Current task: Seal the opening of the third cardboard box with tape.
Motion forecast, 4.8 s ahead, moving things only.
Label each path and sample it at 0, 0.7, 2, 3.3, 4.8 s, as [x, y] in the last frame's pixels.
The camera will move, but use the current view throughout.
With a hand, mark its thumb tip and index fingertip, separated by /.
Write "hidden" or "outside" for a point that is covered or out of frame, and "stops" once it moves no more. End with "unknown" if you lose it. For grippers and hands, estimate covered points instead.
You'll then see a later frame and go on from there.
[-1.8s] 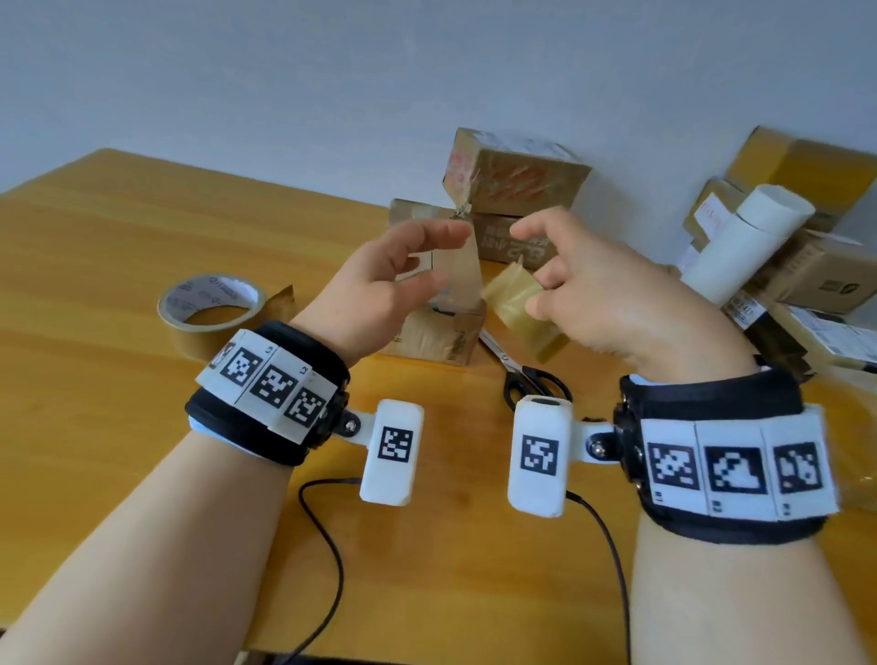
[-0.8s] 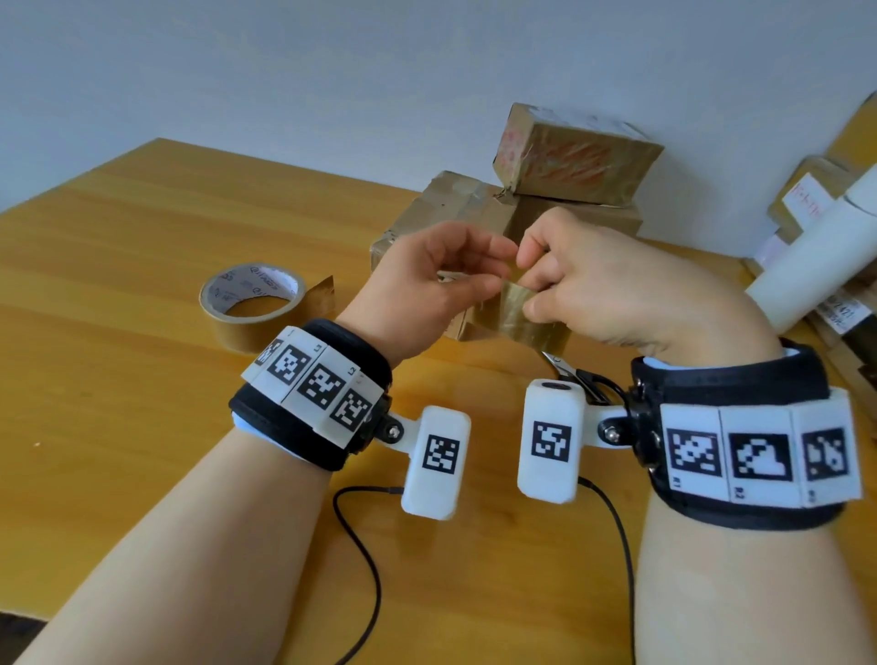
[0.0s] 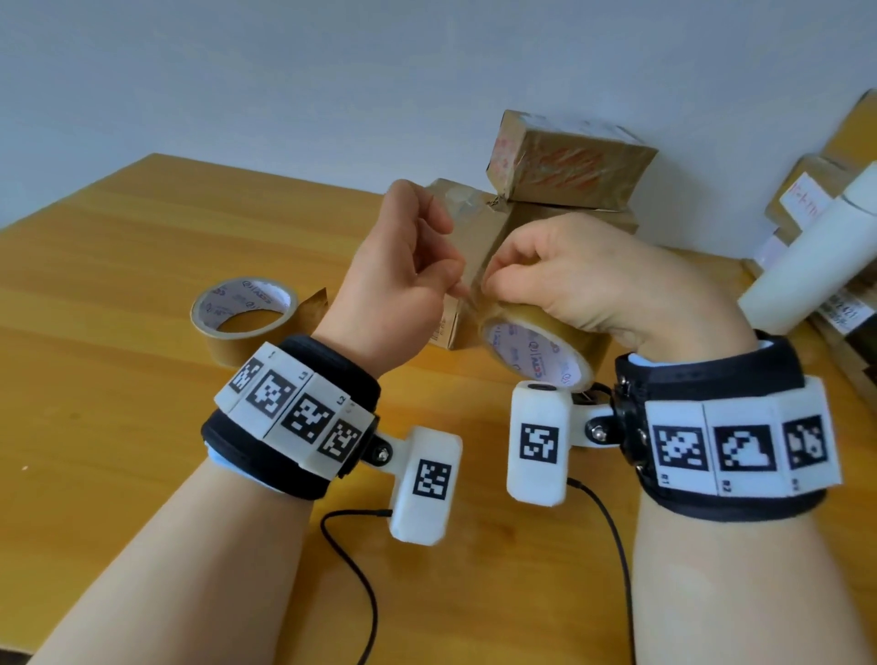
clear yellowish tape roll: [543, 343] [576, 340] [503, 193] [513, 236] [471, 223]
long cardboard box with worn seam: [463, 254] [469, 275] [465, 280] [465, 280] [446, 281]
left hand: [446, 269]/[443, 235] [413, 261]/[420, 224] [391, 209]/[397, 223] [401, 261]/[409, 274] [399, 273]/[391, 234]
right hand: [478, 280]/[479, 287] [528, 269]/[529, 282] [526, 189]/[545, 129] [533, 222]/[540, 179] [462, 240]/[483, 229]

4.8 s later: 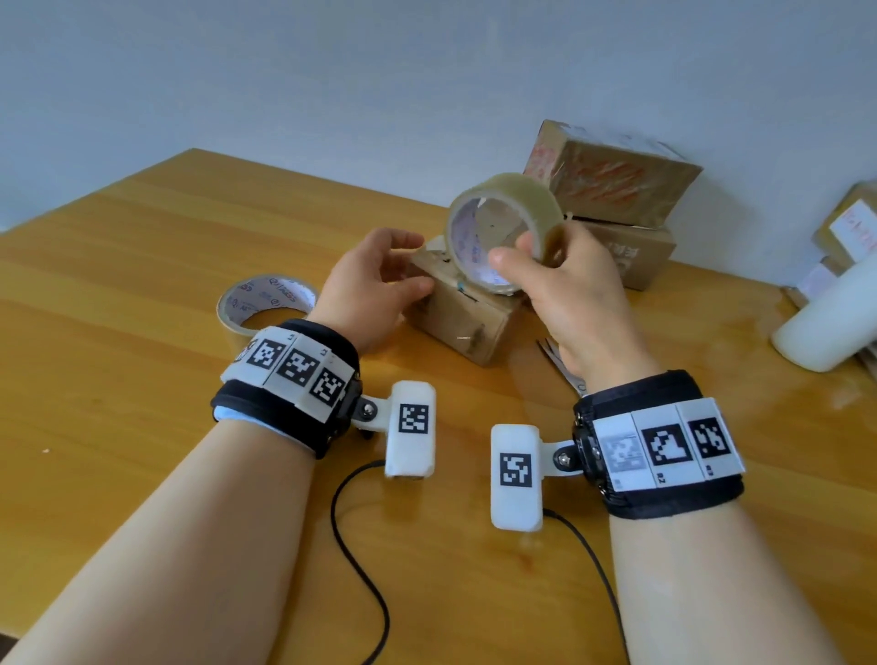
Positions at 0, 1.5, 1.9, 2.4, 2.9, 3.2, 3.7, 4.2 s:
clear yellowish tape roll: [504, 233] [499, 237] [506, 240] [514, 246] [515, 235] [518, 231] [495, 215] [492, 216]
long cardboard box with worn seam: [473, 291] [482, 298] [486, 302] [485, 302] [477, 289] [453, 281] [408, 279] [408, 280]
black-handled scissors: [567, 373] [567, 373] [567, 373] [567, 373] [567, 373] [567, 373] [567, 373] [578, 389]
left hand: [426, 279]/[420, 239] [498, 323]/[461, 274] [496, 322]/[465, 277] [500, 318]/[476, 278] [510, 317]/[471, 284] [481, 311]/[469, 266] [454, 281]/[473, 268] [477, 309]/[477, 271]
right hand: [494, 249]/[516, 239] [496, 253]/[499, 235] [503, 252]/[506, 238] [504, 243]/[510, 240] [519, 246]/[530, 214] [546, 254]/[559, 231] [543, 283]/[534, 258] [561, 393]/[561, 362]

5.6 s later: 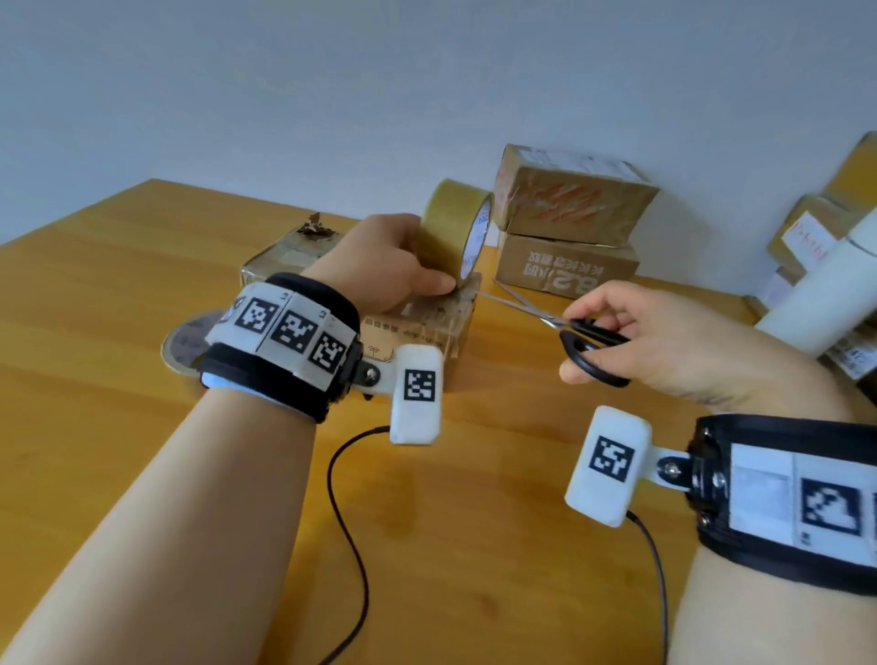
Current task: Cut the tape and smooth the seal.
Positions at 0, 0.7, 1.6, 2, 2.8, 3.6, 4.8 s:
clear yellowish tape roll: [455, 230] [454, 223] [453, 215] [456, 219] [443, 210] [420, 195] [437, 204]
black-handled scissors: [559, 325] [527, 327] [519, 313] [519, 311] [522, 313] [537, 318] [556, 378]
left hand: [450, 284]/[453, 255] [452, 281]/[462, 257] [447, 266]/[463, 249] [446, 276]/[463, 254] [443, 263]/[455, 240] [434, 244]/[445, 215] [450, 252]/[459, 224]
right hand: [546, 383]/[554, 329] [507, 370]/[526, 326] [503, 347]/[511, 304] [508, 346]/[511, 300] [519, 349]/[516, 306] [530, 361]/[534, 309] [566, 415]/[567, 388]

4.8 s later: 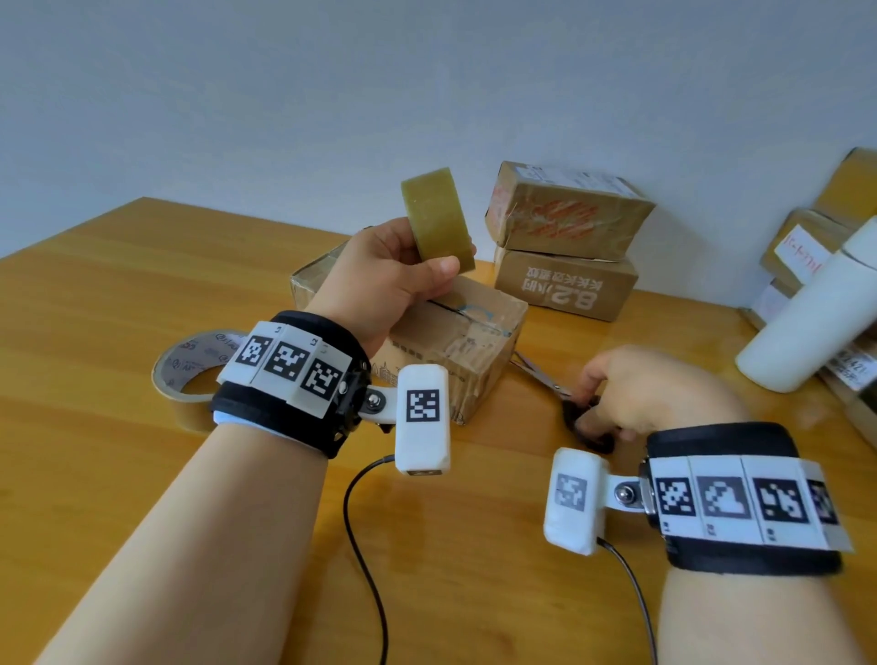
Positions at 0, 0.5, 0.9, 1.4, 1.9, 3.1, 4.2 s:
clear yellowish tape roll: [438, 221] [443, 227] [449, 231] [451, 225] [473, 217] [520, 267] [537, 247]
left hand: [452, 268]/[460, 240] [452, 271]/[460, 245] [458, 278]/[469, 252] [443, 234]/[470, 230] [469, 219]/[497, 232] [497, 325]/[519, 281] [475, 275]/[476, 235]
right hand: [573, 433]/[572, 405] [463, 304]/[497, 256] [480, 294]/[490, 287] [498, 243]/[491, 283] [486, 264]/[497, 276] [500, 275]/[496, 189] [516, 247]/[549, 188]

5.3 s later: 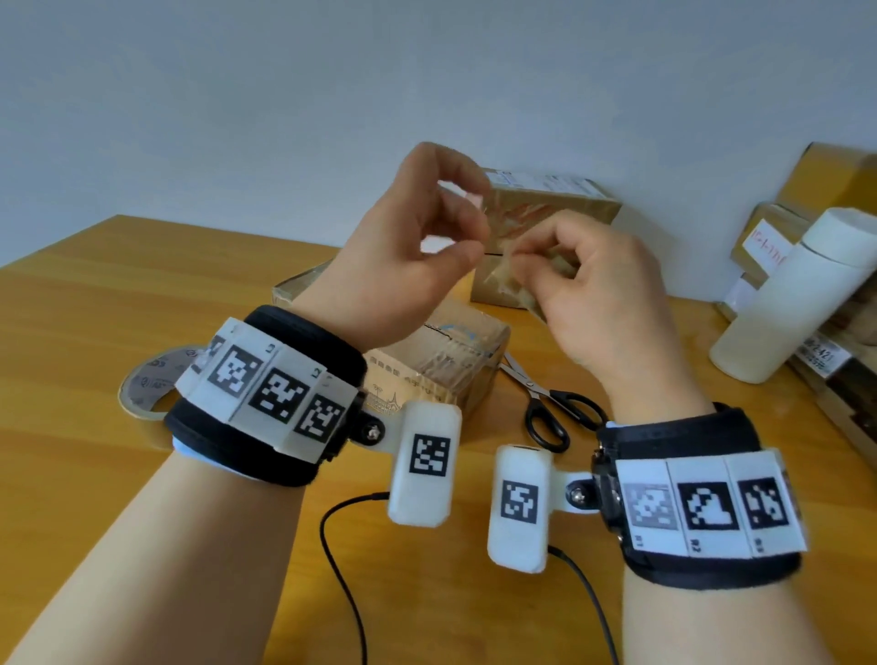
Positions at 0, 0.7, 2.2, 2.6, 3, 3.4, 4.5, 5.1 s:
clear yellowish tape roll: [537, 278] [500, 277] hidden [573, 359] stops
long cardboard box with worn seam: [400, 343] [400, 343] [442, 355] [448, 342] [447, 357] stops
left hand: [474, 252]/[479, 191] [498, 265]/[477, 241] [421, 333]/[356, 266] [403, 344]/[364, 293] [392, 349]/[362, 299] [388, 337]/[370, 294] [391, 335]/[381, 313] [389, 336]/[377, 338]
right hand: [511, 254]/[505, 258] [532, 245]/[550, 251] [489, 342]/[481, 307] [443, 334]/[429, 304] [391, 355]/[392, 310] [379, 330]/[367, 310] [386, 328]/[380, 304] [386, 329]/[380, 307]

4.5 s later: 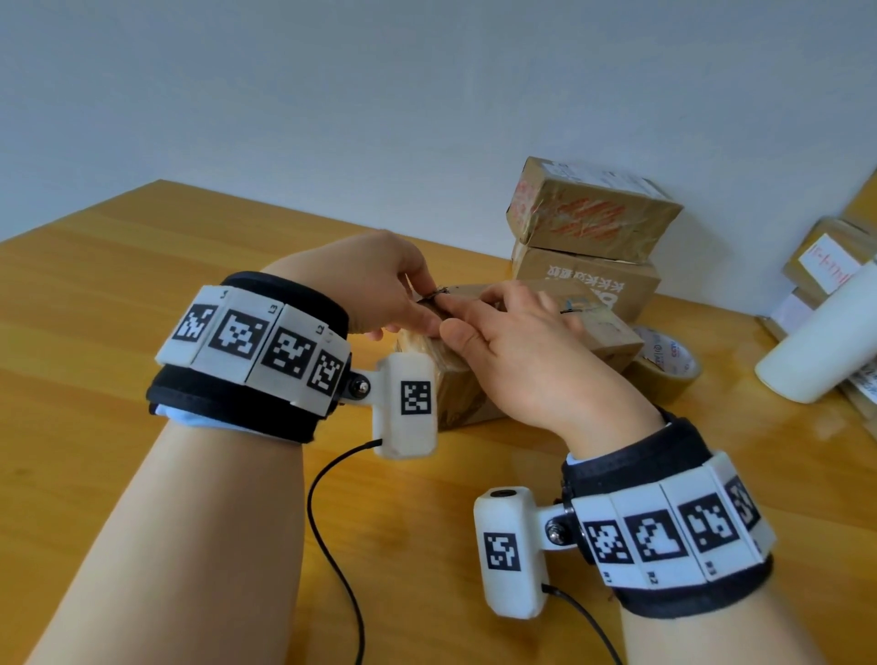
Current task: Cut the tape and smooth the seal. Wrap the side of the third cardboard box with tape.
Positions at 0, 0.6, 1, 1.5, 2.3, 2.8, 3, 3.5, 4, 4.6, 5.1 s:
clear yellowish tape roll: [662, 366] [662, 366] [662, 366] [662, 366] [662, 366] [649, 357] [653, 362] [650, 241] [610, 260] [611, 257] [615, 228]
long cardboard box with worn seam: [510, 352] [514, 351] [518, 350] [512, 346] [487, 329] [516, 330] [544, 335] stops
left hand: [449, 322]/[437, 298] [446, 322]/[430, 323] [453, 317]/[447, 321] [436, 305]/[435, 265] [450, 324]/[414, 332] [460, 295]/[452, 326] [476, 306]/[484, 329] [505, 234]/[525, 210] [542, 233]/[557, 221] [535, 190]/[532, 184] [478, 185]/[477, 183]
right hand: [447, 313]/[436, 289] [446, 315]/[435, 292] [444, 316]/[451, 266] [445, 322]/[461, 267] [553, 293]/[530, 265] [668, 376]/[654, 339] [663, 379]/[649, 350] [653, 260]/[632, 235] [602, 274]/[568, 250] [535, 334]/[538, 241] [559, 282]/[602, 227]

